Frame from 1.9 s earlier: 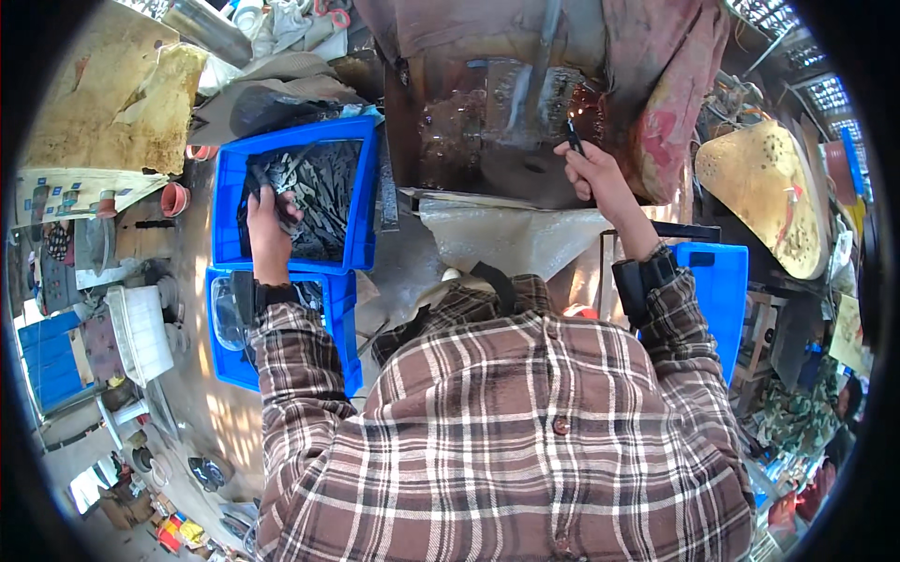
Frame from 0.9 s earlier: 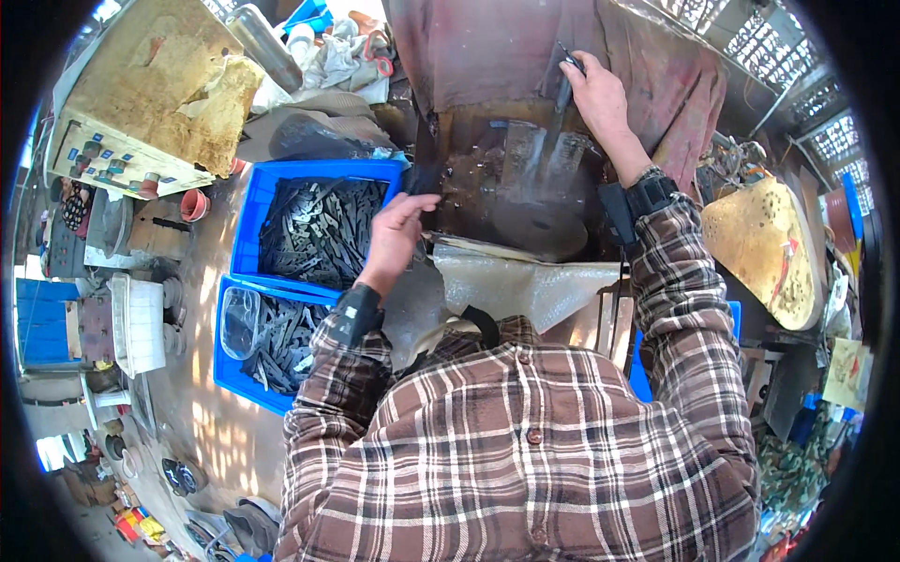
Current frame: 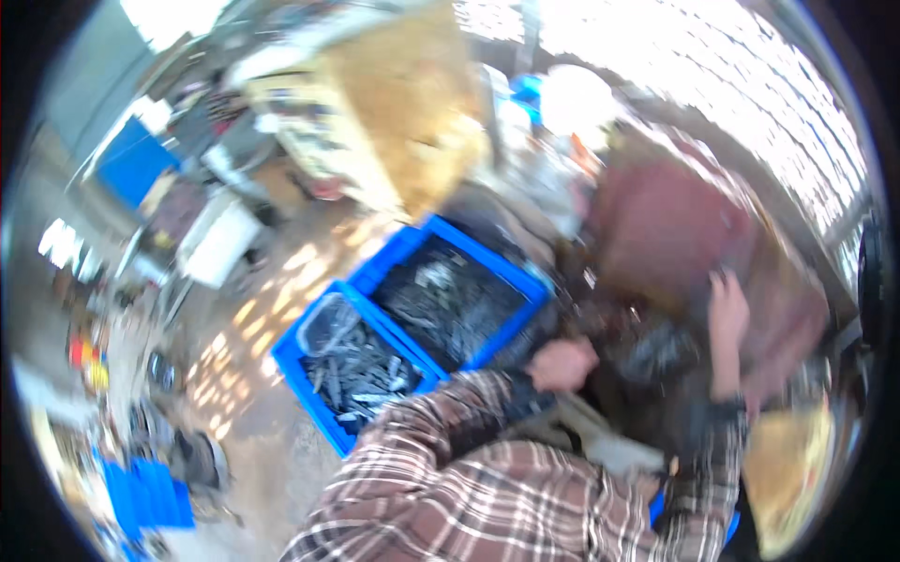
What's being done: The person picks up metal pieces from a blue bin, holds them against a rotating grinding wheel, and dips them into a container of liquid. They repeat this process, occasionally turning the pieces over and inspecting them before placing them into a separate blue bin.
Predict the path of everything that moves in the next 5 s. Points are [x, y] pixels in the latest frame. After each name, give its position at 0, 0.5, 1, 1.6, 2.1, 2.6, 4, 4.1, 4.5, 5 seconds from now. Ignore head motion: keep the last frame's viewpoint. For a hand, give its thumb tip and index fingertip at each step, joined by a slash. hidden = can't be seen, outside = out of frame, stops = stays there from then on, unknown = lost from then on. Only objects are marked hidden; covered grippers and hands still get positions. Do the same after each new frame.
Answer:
bunch of dark metal blades: [721, 275] [721, 274] [718, 274] [713, 301] [608, 468] [597, 470] [680, 418] [686, 411] [685, 406] [604, 471]
flat metal blade blank: hidden hidden hidden hidden [623, 332] [611, 343] [642, 381] [634, 392] [617, 390] [620, 367]
metal lever of the grinder clamp: hidden hidden hidden hidden [630, 436] [617, 442] [610, 460] [610, 460] [610, 460] [613, 444]
left hand: [576, 370]/[584, 364] [583, 368]/[584, 362] [578, 368]/[579, 364] [576, 350]/[590, 344] [599, 344]/[612, 342] [594, 354]/[591, 353] [618, 411]/[640, 402] [616, 410]/[641, 402] [614, 406]/[633, 392] [602, 356]/[616, 357]
right hand: [716, 281]/[717, 270] [716, 276]/[721, 270] [713, 275]/[719, 271] [704, 308]/[710, 304] [599, 465]/[610, 457] [587, 471]/[591, 463] [674, 412]/[674, 402] [675, 410]/[673, 400] [668, 403]/[666, 399] [591, 470]/[598, 458]

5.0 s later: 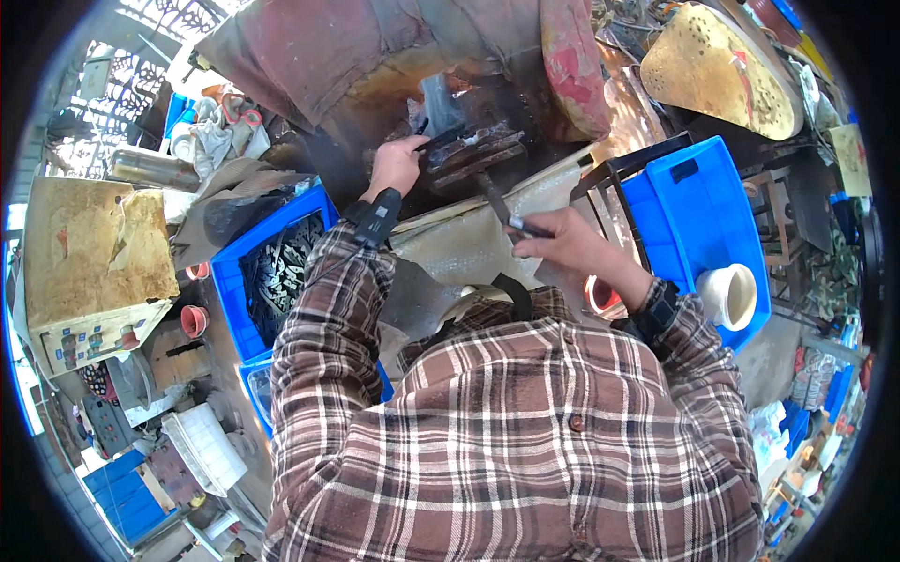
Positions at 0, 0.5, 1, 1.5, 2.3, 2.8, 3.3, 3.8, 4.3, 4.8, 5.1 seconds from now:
bunch of dark metal blades: [532, 229] [521, 258] [521, 263] [517, 182] outside [452, 12] [506, 120] [494, 123] [539, 111] [525, 101] [507, 97]
flat metal blade blank: hidden hidden hidden hidden [358, 196] [358, 212] [371, 165] [396, 156] [407, 155] [389, 145] [377, 154]
metal lever of the grinder clamp: [498, 205] [501, 210] [500, 207] [472, 138] [429, 50] [432, 50] [411, 59] stops
left hand: [414, 152]/[426, 139] [418, 153]/[439, 140] [417, 157]/[440, 145] [383, 178]/[385, 137] [372, 224]/[386, 211] [370, 238]/[381, 224] [384, 197]/[392, 176] [400, 187]/[409, 167] [404, 181]/[413, 167] [400, 190]/[400, 147] [384, 196]/[389, 163]
right hand: [517, 244]/[512, 226] [521, 270]/[510, 249] [525, 269]/[512, 250] [504, 193]/[492, 161] [402, 14]/outside [441, 30]/[447, 19] [509, 142]/[501, 138] [507, 144]/[510, 143] [536, 131]/[529, 130] [527, 122]/[519, 119] [510, 118]/[506, 120]

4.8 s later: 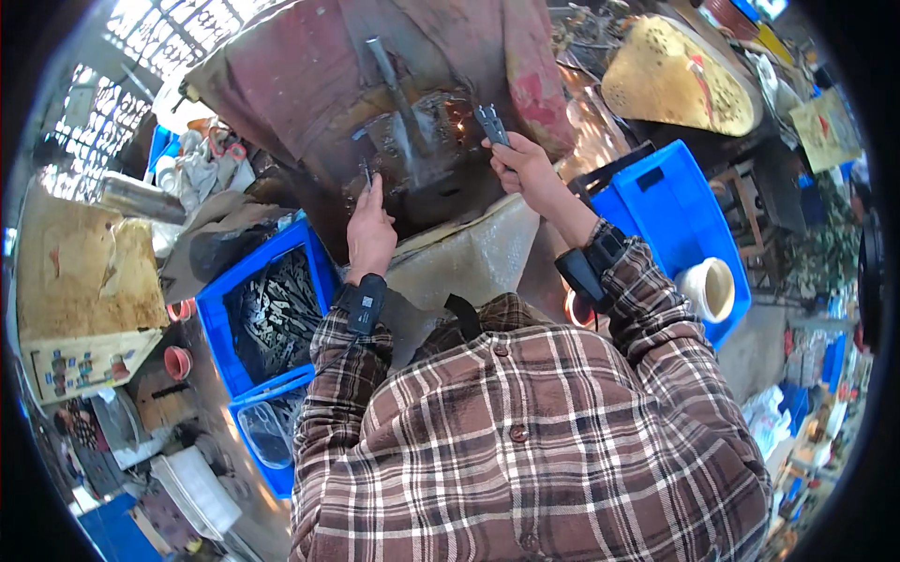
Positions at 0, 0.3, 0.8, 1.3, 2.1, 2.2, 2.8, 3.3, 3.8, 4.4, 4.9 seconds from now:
bunch of dark metal blades: [494, 128] [477, 125] [467, 159] [434, 60] [403, 19] [403, 20] [423, 14] outside stops
flat metal blade blank: [368, 174] [357, 183] [343, 202] [371, 208] [408, 205] [410, 206] [390, 201] [322, 239] [270, 274] [397, 190] [381, 181]
metal lever of the grinder clamp: [392, 84] [392, 84] [392, 84] [392, 84] [430, 78] [434, 80] [433, 80] [448, 68] [454, 65] stops
left hand: [380, 217]/[378, 176] [364, 222]/[368, 191] [353, 237]/[361, 221] [366, 246]/[376, 232] [401, 241]/[414, 230] [400, 242]/[415, 229] [390, 239]/[404, 220] [284, 315]/[282, 304] [293, 291]/[289, 282] [404, 225]/[407, 210] [398, 213]/[404, 193]
right hand: [496, 148]/[489, 145] [480, 145]/[477, 147] [472, 176]/[477, 184] [423, 87]/[431, 75] [396, 43]/[401, 28] [398, 42]/[403, 26] [404, 32]/[418, 5] [414, 15]/outside [417, 17]/[430, 5] [424, 12]/[436, 2] [424, 13]/[438, 2]

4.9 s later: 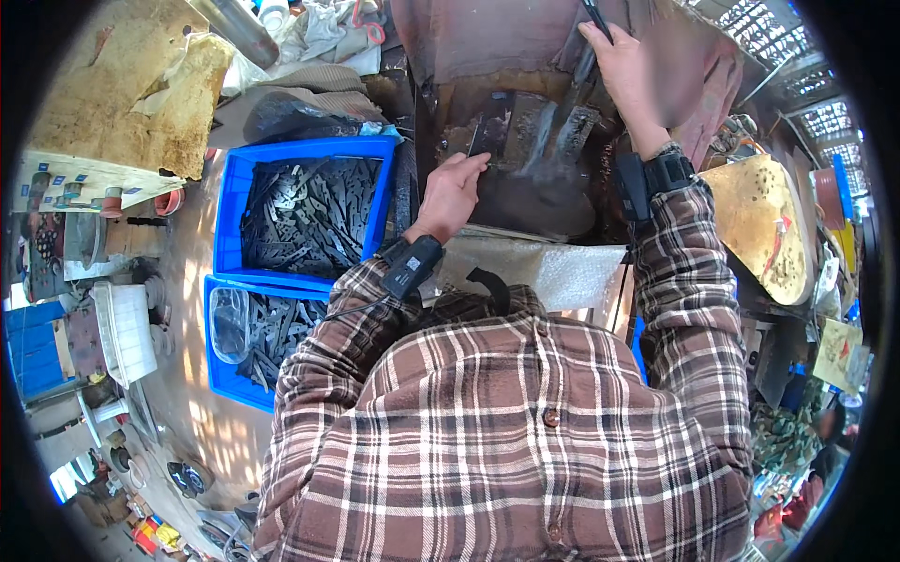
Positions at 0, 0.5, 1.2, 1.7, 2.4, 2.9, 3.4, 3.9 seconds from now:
bunch of dark metal blades: [596, 17] [603, 24] [609, 234] [565, 298] [598, 159] [591, 147] [592, 231] [602, 240]
flat metal blade blank: [474, 138] [499, 141] [502, 107] [529, 122] [569, 148] [558, 162] [503, 147] [511, 167]
metal lever of the grinder clamp: [577, 81] [586, 83] [583, 206] [570, 251] [572, 266] stops
left hand: [475, 172]/[487, 158] [494, 182]/[507, 160] [487, 142]/[498, 128] [482, 170]/[480, 170] [547, 176]/[543, 184] [548, 189]/[553, 181] [480, 155]/[494, 146] [475, 163]/[501, 161]
right hand: [582, 27]/[591, 26] [591, 33]/[600, 31] [593, 228]/[601, 216] [550, 303]/[552, 295] [588, 163]/[580, 155] [572, 155]/[569, 147] [587, 242]/[578, 239] [597, 247]/[590, 243]

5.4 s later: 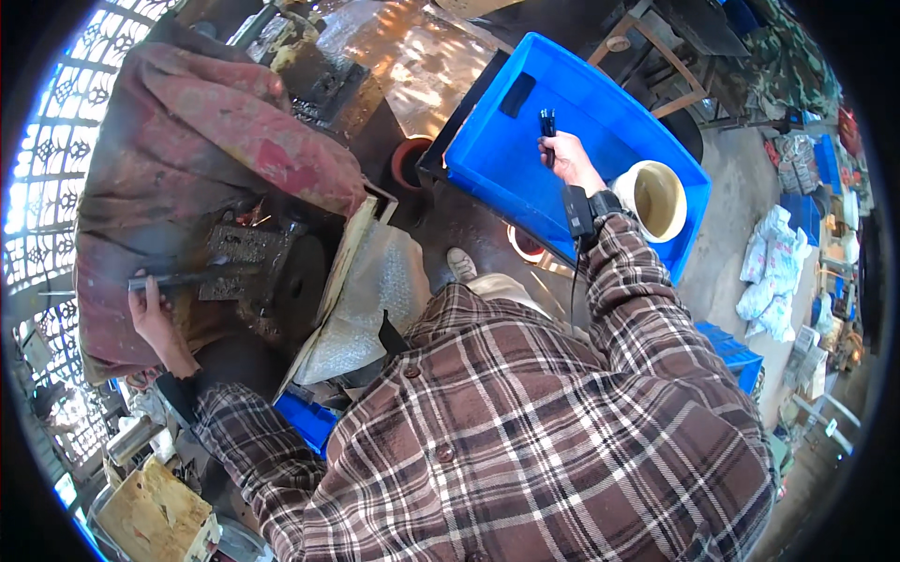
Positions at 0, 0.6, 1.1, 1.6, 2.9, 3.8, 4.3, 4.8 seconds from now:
bunch of dark metal blades: [547, 131] [640, 211] [601, 123] [551, 110] [547, 108] [534, 115] stops
left hand: [150, 278]/[142, 268] [138, 291]/[133, 285] [235, 336]/[228, 328] [274, 331]/[265, 322] [277, 341]/[272, 333] [277, 348]/[275, 344] stops
right hand: [540, 138]/[539, 136] [651, 216]/[649, 217] [609, 138]/[601, 132] [553, 122]/[556, 121] [547, 121]/[551, 119] [519, 136]/[542, 122] [518, 139]/[536, 126] [521, 137]/[539, 117]

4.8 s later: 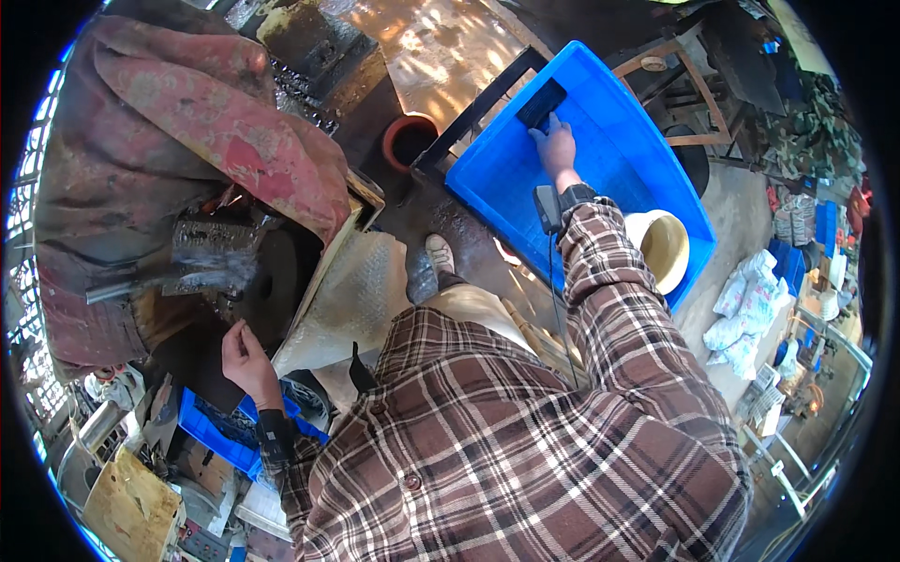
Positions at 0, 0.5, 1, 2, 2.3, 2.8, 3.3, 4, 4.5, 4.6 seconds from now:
metal lever of the grinder clamp: [132, 287] [132, 287] [177, 218] [257, 182] [267, 174] [258, 179] [249, 181] [253, 178] [262, 180] [261, 180]
flat metal blade blank: hidden hidden hidden hidden hidden hidden hidden hidden [257, 358] [276, 358]
left hand: [245, 328]/[242, 321] [264, 300]/[260, 292] [265, 375]/[253, 369] [305, 343]/[297, 331] [310, 345]/[308, 331] [267, 367]/[266, 371] [265, 379]/[264, 364] [275, 372]/[266, 370] [264, 351]/[264, 355] [256, 360]/[259, 356]
right hand: [529, 131]/[553, 113] [536, 39]/[542, 27] [152, 117]/[183, 52] [243, 33]/outside [252, 32]/outside [244, 41]/[277, 7] [235, 70]/[267, 39] [235, 74]/[268, 44] [245, 62]/[278, 29] [247, 57]/[281, 25]

